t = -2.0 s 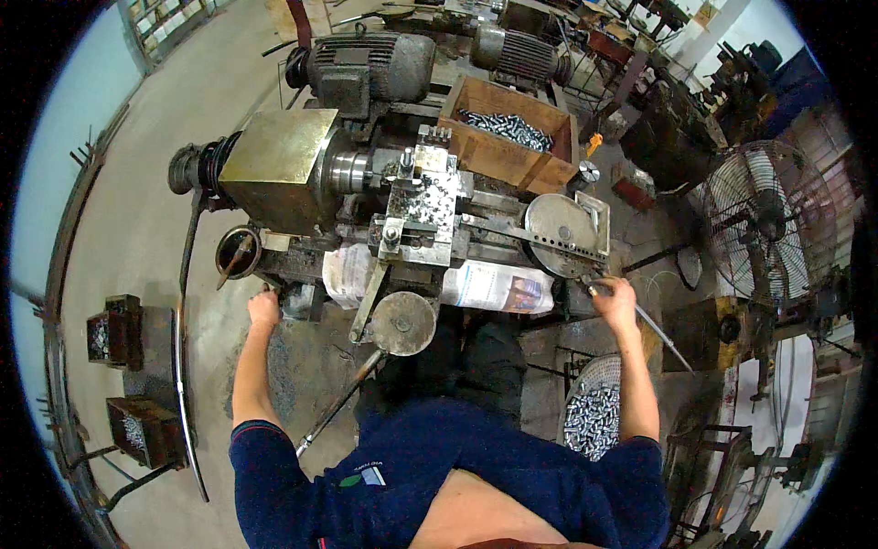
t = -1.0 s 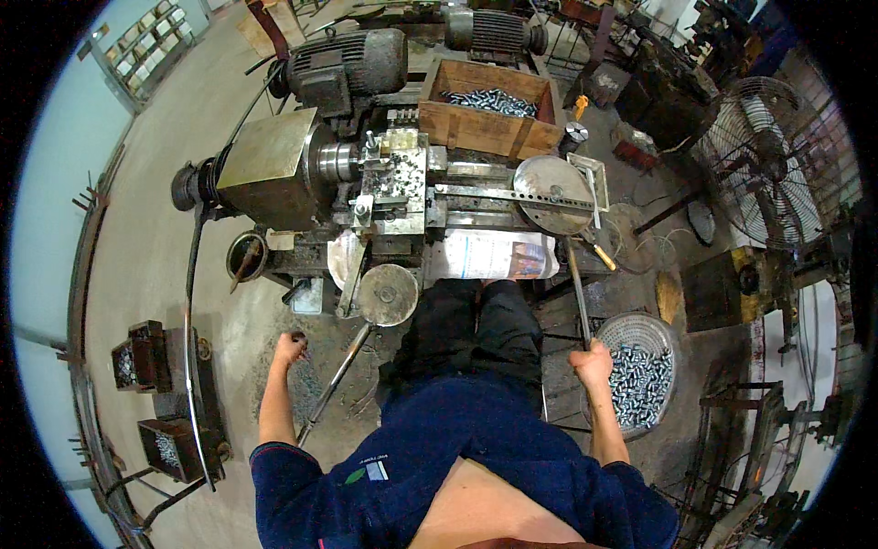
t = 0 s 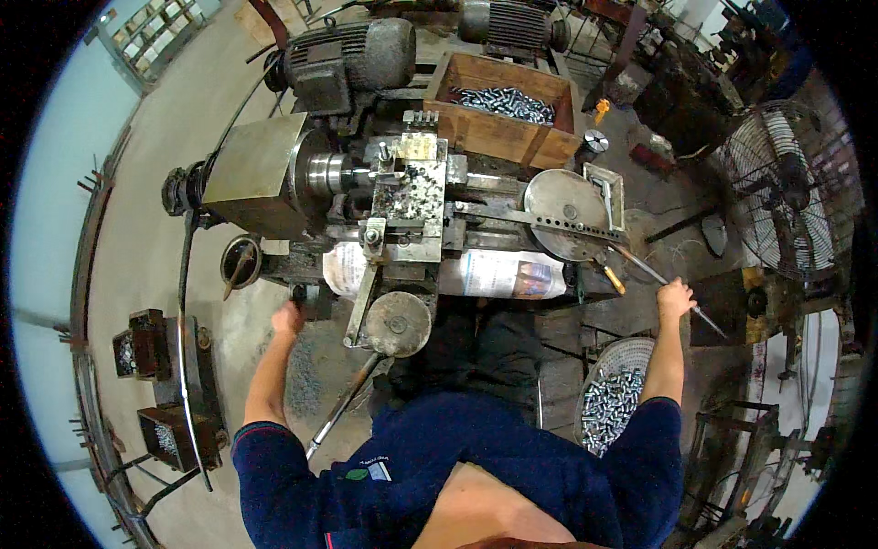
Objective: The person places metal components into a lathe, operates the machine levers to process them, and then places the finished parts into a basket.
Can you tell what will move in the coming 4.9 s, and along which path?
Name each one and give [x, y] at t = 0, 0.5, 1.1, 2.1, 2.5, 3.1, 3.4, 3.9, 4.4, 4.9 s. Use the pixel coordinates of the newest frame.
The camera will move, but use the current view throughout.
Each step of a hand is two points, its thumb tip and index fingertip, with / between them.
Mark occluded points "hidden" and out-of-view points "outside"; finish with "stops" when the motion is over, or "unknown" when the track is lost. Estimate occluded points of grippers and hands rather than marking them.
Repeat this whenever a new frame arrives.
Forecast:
long curved chuck clamping lever: [182, 346] [182, 346] [218, 357] [208, 312] [201, 323] [199, 328] [186, 359] stops
small metal sleeve: [350, 174] [350, 174] [366, 163] hidden hidden hidden hidden hidden hidden hidden
small metal sleeve: hidden hidden hidden hidden hidden [629, 362] [535, 297] [400, 294] [360, 274] [363, 162]
left hand: [309, 303]/[298, 304] [265, 299]/[262, 293] [235, 353]/[225, 365] [220, 323]/[219, 327] [213, 321]/[214, 335] [212, 326]/[201, 321] [293, 288]/[285, 265] [396, 296]/[393, 302] [361, 283]/[360, 286] [195, 347]/[190, 333]
right hand: [670, 294]/[682, 287] [531, 221]/[528, 188] [369, 193]/[372, 180] [526, 219]/[528, 184] [613, 385]/[617, 381] [616, 372]/[622, 364] [538, 340]/[535, 312] [419, 347]/[400, 314] [397, 316]/[372, 294] [375, 194]/[379, 181]

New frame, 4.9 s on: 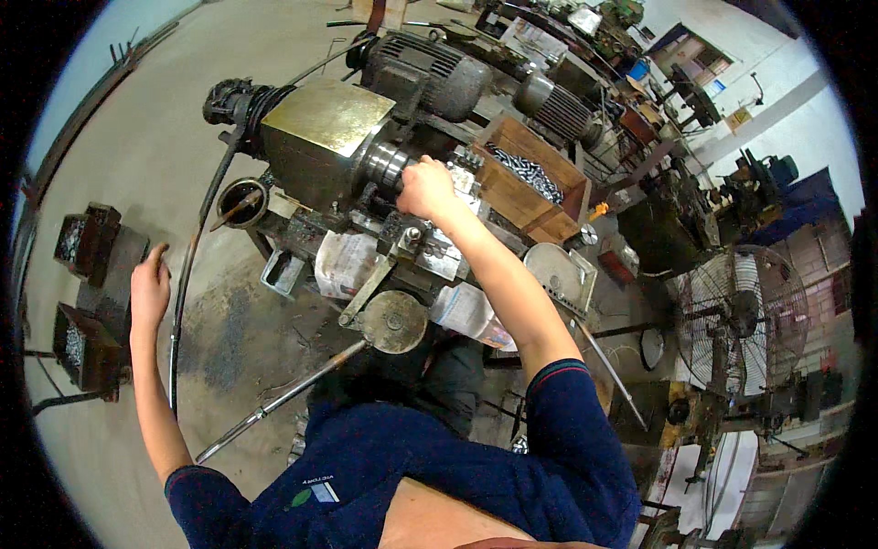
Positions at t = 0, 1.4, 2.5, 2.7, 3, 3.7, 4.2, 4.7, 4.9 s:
steel carriage feed lever: [613, 373] [613, 373] [541, 398] [537, 397] [550, 391] [609, 376] stops
long curved chuck clamping lever: [182, 288] [182, 288] [182, 288] [182, 288] [182, 288] [182, 288] [182, 288] [195, 284] [199, 273]
steel cross-slide lever: [281, 401] [281, 401] [303, 379] [299, 382] stops
left hand: [166, 263]/[166, 246] [270, 276]/[260, 265] [329, 380]/[322, 362] [328, 379]/[318, 367] [311, 368]/[311, 353] [280, 277]/[266, 282] [253, 259]/[248, 251] [196, 282]/[175, 285] [200, 283]/[185, 289]
right hand: [407, 201]/[414, 191] [516, 272]/[517, 251] [526, 423]/[535, 421] [518, 425]/[530, 423] [541, 420]/[549, 422] [561, 399]/[571, 388] [478, 249]/[481, 221] [396, 199]/[397, 189] [409, 198]/[415, 185]

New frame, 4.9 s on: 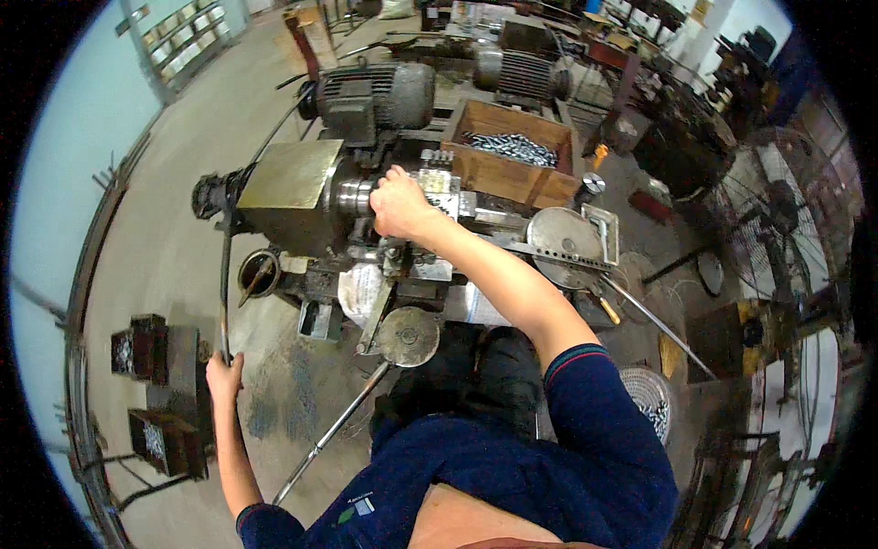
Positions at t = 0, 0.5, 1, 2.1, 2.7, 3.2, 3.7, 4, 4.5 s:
long curved chuck clamping lever: [225, 350] [219, 325] [212, 331] [216, 333] [223, 375] [223, 375] [214, 352] [223, 369] [206, 362]
small metal sleeve: hidden hidden hidden [624, 371] [434, 307] [405, 277] [377, 197] stops
left hand: [238, 356]/[228, 365] [232, 334]/[232, 338] [218, 329]/[218, 340] [218, 340]/[208, 326] [438, 312]/[426, 318] [403, 277]/[405, 289] [221, 306]/[220, 289] [236, 379]/[225, 374] [203, 381]/[196, 375]
right hand: [384, 220]/[386, 206] [491, 193]/[493, 167] [562, 390]/[571, 376] [613, 376]/[621, 369] [452, 349]/[450, 327] [419, 323]/[404, 300] [385, 224]/[388, 210] stops

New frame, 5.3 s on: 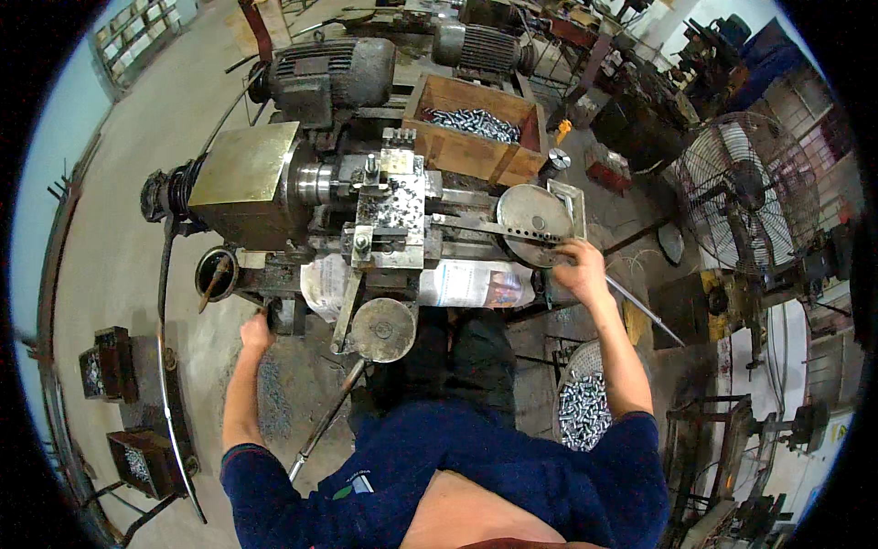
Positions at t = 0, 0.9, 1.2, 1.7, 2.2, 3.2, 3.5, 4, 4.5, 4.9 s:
steel carriage feed lever: [642, 309] [562, 350] [559, 351] [631, 306] [634, 298] stops
long curved chuck clamping lever: [162, 364] [162, 364] [162, 364] [162, 364] [162, 364] [192, 349] [190, 342] [182, 326] [170, 328] [167, 326]
small metal sleeve: [339, 184] [339, 184] [339, 184] [339, 184] [339, 184] [330, 182] [380, 161] hidden hidden hidden
left hand: [268, 327]/[266, 320] [258, 375]/[255, 369] [262, 348]/[260, 342] [280, 309]/[266, 314] [278, 324]/[267, 321] [208, 368]/[197, 379] [206, 346]/[202, 348] [195, 340]/[196, 342] [183, 332]/[183, 336] [182, 331]/[181, 337]
right hand: [560, 268]/[558, 249] [560, 389]/[569, 386] [558, 387]/[565, 385] [634, 313]/[641, 311] [618, 304]/[634, 287] [343, 209]/[345, 198] [385, 181]/[392, 172] [549, 225]/[552, 205] [597, 390]/[599, 387] [590, 386]/[594, 381]

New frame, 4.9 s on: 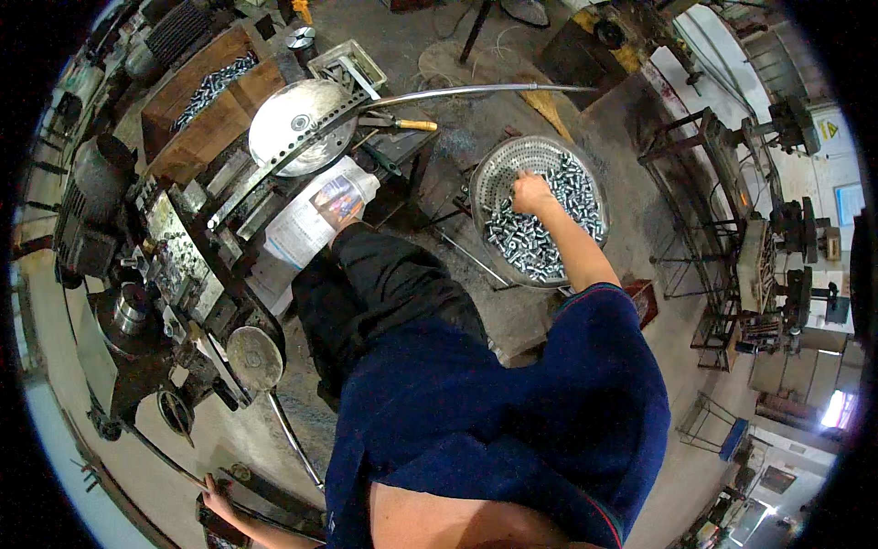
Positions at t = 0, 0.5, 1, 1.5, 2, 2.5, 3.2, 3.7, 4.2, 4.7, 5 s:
steel carriage feed lever: [480, 89] [480, 89] [480, 89] [480, 89] [480, 89] [480, 89] [480, 89] [480, 91] [486, 142] [446, 199] [477, 158]
long curved chuck clamping lever: [196, 482] [201, 482] [219, 509] [219, 509] [219, 509] [231, 489] [217, 499] stops
small metal sleeve: [519, 178] [497, 173] [211, 354] [180, 357] [136, 281] stops
left hand: [204, 473]/[210, 476] [207, 477]/[196, 477] [204, 353]/[232, 343] [177, 358]/[210, 358] [190, 492]/[191, 492] [238, 480]/[240, 492] [200, 480]/[195, 480] [233, 400]/[227, 397] [268, 436]/[265, 434] [238, 405]/[233, 405] [234, 392]/[224, 393]
right hand: [520, 201]/[521, 192] [494, 189]/[493, 178] [261, 354]/[228, 360] [227, 368]/[203, 363] [169, 288]/[160, 278] [162, 285]/[155, 278] [169, 279]/[150, 274] [417, 114]/[404, 90] [503, 168]/[511, 155] [471, 245]/[479, 232] [500, 178]/[510, 170]

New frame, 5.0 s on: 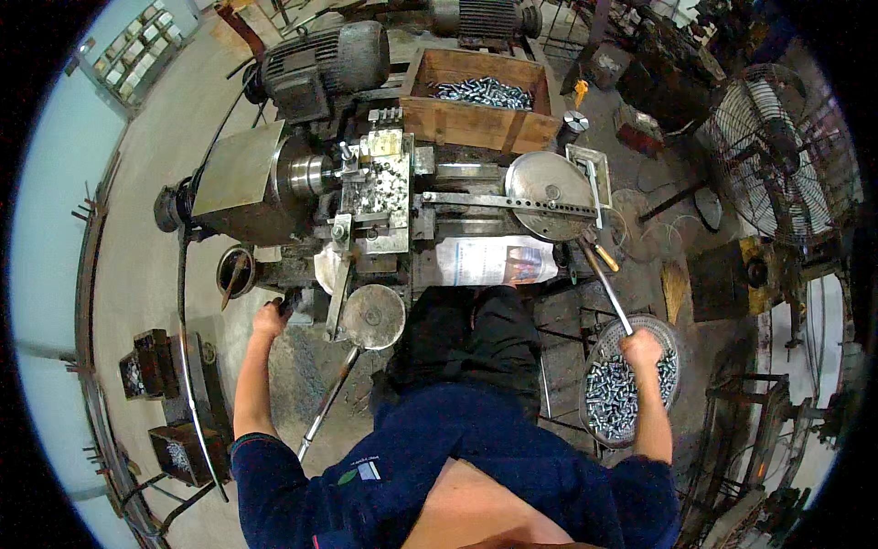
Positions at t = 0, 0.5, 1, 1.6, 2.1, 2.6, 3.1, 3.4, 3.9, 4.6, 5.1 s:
steel carriage feed lever: [619, 312] [666, 270] stops
long curved chuck clamping lever: [185, 360] [185, 360] [185, 360] [209, 354] [205, 337] [193, 339] [192, 335] [194, 333] [207, 346] stops
small metal sleeve: [331, 174] [331, 174] [331, 174] [309, 177] [444, 115] hidden hidden hidden hidden hidden hidden
small metal sleeve: hidden hidden hidden hidden hidden hidden hidden [615, 348] [390, 278] [389, 298] [345, 246]
left hand: [289, 312]/[279, 304] [298, 311]/[286, 311] [217, 306]/[216, 298] [223, 364]/[207, 370] [219, 342]/[221, 342] [203, 339]/[208, 345] [203, 337]/[206, 339] [207, 340]/[203, 342] [340, 266]/[342, 262] [374, 291]/[367, 302] [262, 318]/[258, 298]
right hand: [624, 339]/[634, 337] [662, 275]/[674, 265] [450, 207]/[439, 170] [328, 204]/[327, 194] [444, 131]/[455, 124] [618, 278]/[625, 264] [603, 371]/[608, 367] [605, 363]/[612, 356] [406, 338]/[416, 318] [402, 344]/[407, 329] [361, 268]/[350, 248]

